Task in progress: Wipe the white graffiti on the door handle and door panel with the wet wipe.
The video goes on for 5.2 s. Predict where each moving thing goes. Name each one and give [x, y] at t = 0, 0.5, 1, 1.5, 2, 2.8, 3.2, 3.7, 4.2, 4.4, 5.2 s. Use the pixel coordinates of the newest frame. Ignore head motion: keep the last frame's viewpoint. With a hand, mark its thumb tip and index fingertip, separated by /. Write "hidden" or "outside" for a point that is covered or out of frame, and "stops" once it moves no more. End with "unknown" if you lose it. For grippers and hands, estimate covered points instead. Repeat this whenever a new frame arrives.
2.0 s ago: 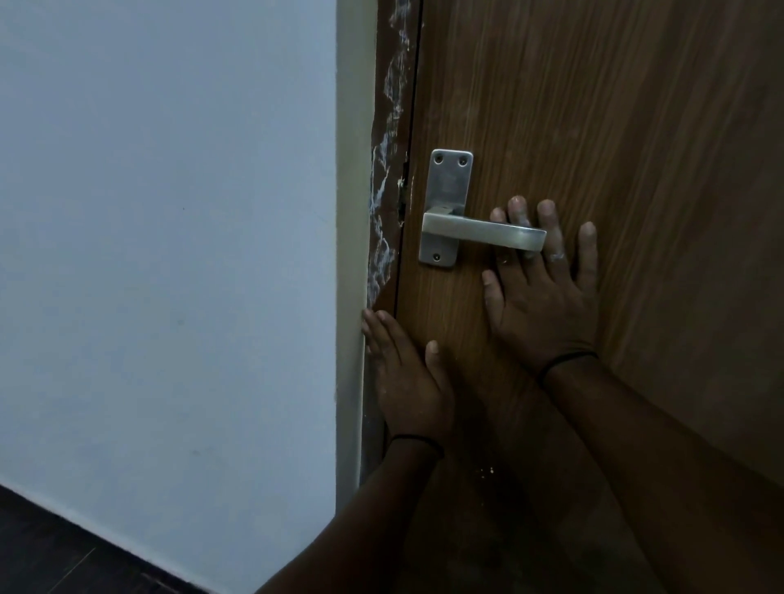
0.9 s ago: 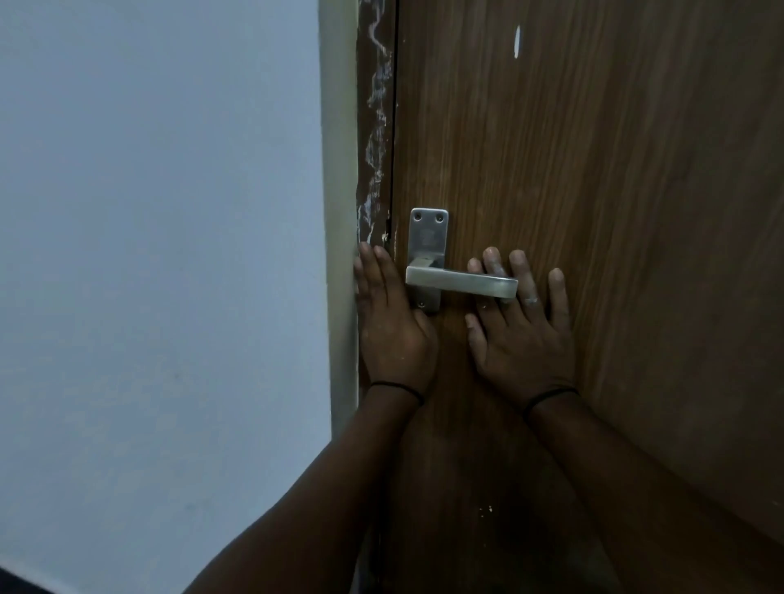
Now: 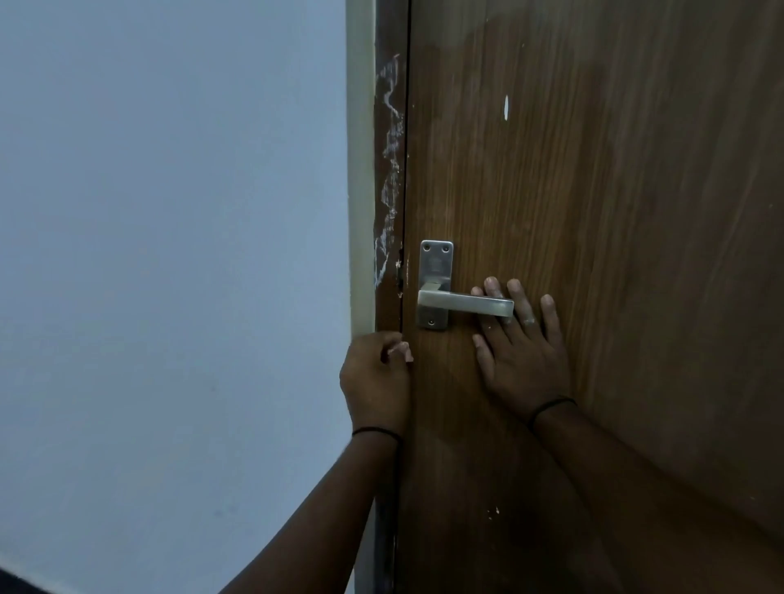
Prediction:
crumpled pinkish-white wet wipe: [403, 352] [429, 350] [469, 358] [480, 371] [490, 382] hidden hidden hidden hidden hidden [377, 130]
left hand: [399, 343]/[405, 340] [421, 334]/[418, 320] [400, 354]/[414, 354] [410, 364]/[425, 367] [412, 351]/[424, 349] [422, 360]/[395, 314] [409, 365]/[398, 319] [410, 362]/[397, 318] [412, 322]/[392, 274] [421, 280]/[395, 231] [408, 257]/[400, 211]
right hand: [481, 335]/[484, 288] [434, 360]/[426, 314] [468, 360]/[460, 357] [487, 352]/[472, 317] [519, 421]/[490, 385] [389, 282]/[380, 278] [395, 255]/[381, 263] [391, 258]/[381, 266] [395, 231]/[387, 243] [409, 125]/[398, 140] [397, 130]/[384, 135]

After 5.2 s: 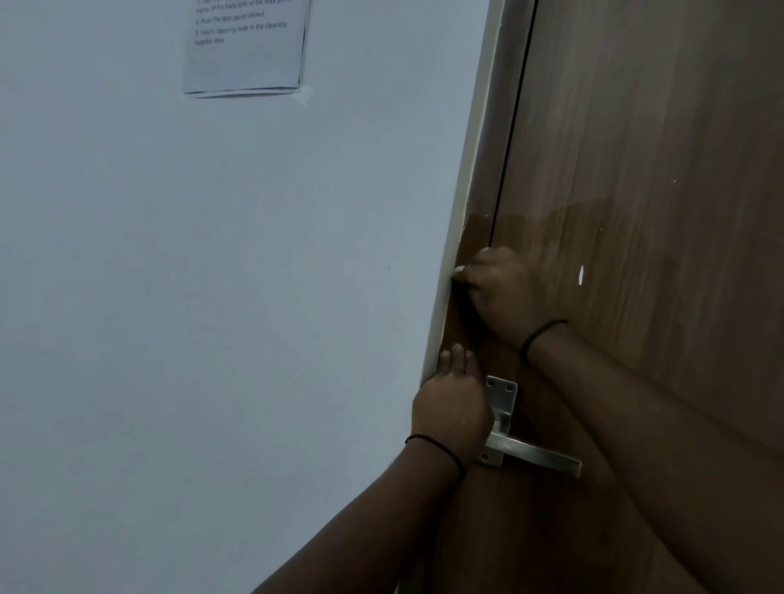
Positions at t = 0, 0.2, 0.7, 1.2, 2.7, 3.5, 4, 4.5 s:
crumpled pinkish-white wet wipe: [458, 272] [469, 280] [498, 300] [532, 294] hidden hidden hidden [462, 485]
left hand: [471, 388]/[466, 341] [473, 387]/[468, 342] [476, 395]/[469, 343] [511, 322]/[509, 299] [560, 249]/[546, 203] [470, 382]/[492, 332] [453, 513]/[459, 442] [456, 520]/[456, 472]
right hand: [478, 276]/[464, 276] [507, 202]/[483, 207] [516, 310]/[503, 306] [541, 292]/[539, 290] [602, 292]/[595, 268] [606, 304]/[601, 269] [602, 317]/[601, 279] [588, 362]/[594, 315]

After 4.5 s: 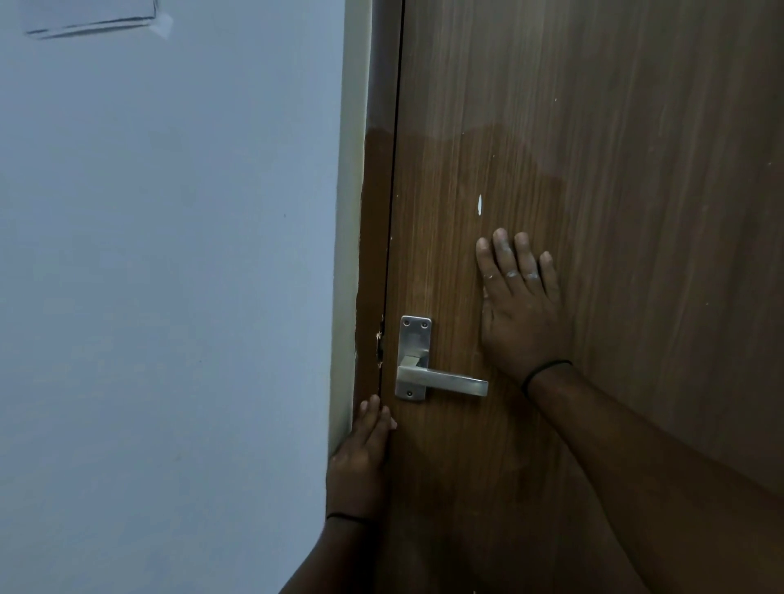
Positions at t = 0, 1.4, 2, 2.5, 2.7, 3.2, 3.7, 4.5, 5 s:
crumpled pinkish-white wet wipe: [393, 424] [414, 324] [431, 330] [406, 314] [437, 330] [406, 355] [429, 368] [448, 373] [377, 378]
left hand: [390, 457]/[386, 412] [361, 361]/[374, 362] [355, 357]/[368, 357] [359, 354]/[371, 349] [361, 360]/[371, 354] [360, 365]/[369, 358] [363, 374]/[371, 368] [362, 372]/[367, 364] [363, 368]/[368, 355]
right hand: [492, 289]/[493, 243] [415, 326]/[414, 330] [432, 317]/[436, 327] [415, 305]/[408, 307] [434, 319]/[438, 323] [416, 350]/[406, 344] [457, 390]/[423, 366] [467, 392]/[450, 366] [393, 385]/[381, 367]

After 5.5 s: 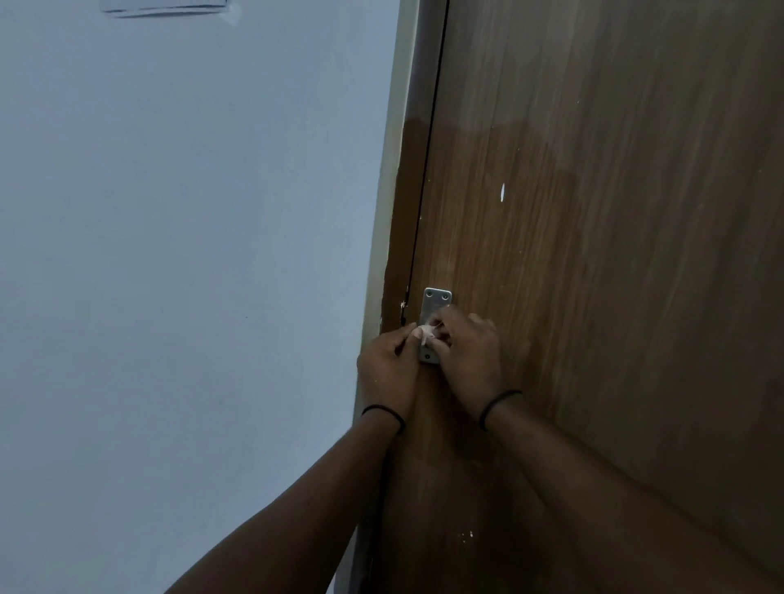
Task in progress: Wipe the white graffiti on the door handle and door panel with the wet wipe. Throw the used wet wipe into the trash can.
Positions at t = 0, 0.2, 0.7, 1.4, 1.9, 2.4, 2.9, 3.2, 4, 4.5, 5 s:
crumpled pinkish-white wet wipe: [426, 333] [425, 330] [424, 341] hidden hidden [547, 364] [551, 372] [608, 403] outside hidden hidden
left hand: [419, 328]/[419, 321] [425, 326]/[426, 311] [419, 342]/[429, 341] [412, 349]/[441, 364] [368, 344]/[394, 348] [404, 354]/[420, 366] [549, 375]/[548, 372] [600, 383]/[603, 389] outside unknown
right hand: [429, 337]/[431, 327] [432, 331]/[425, 322] [506, 348]/[495, 344] [465, 330]/[452, 325] [461, 369]/[437, 356] [544, 363]/[538, 355] [559, 358]/[552, 377] [606, 382]/[604, 392] outside unknown

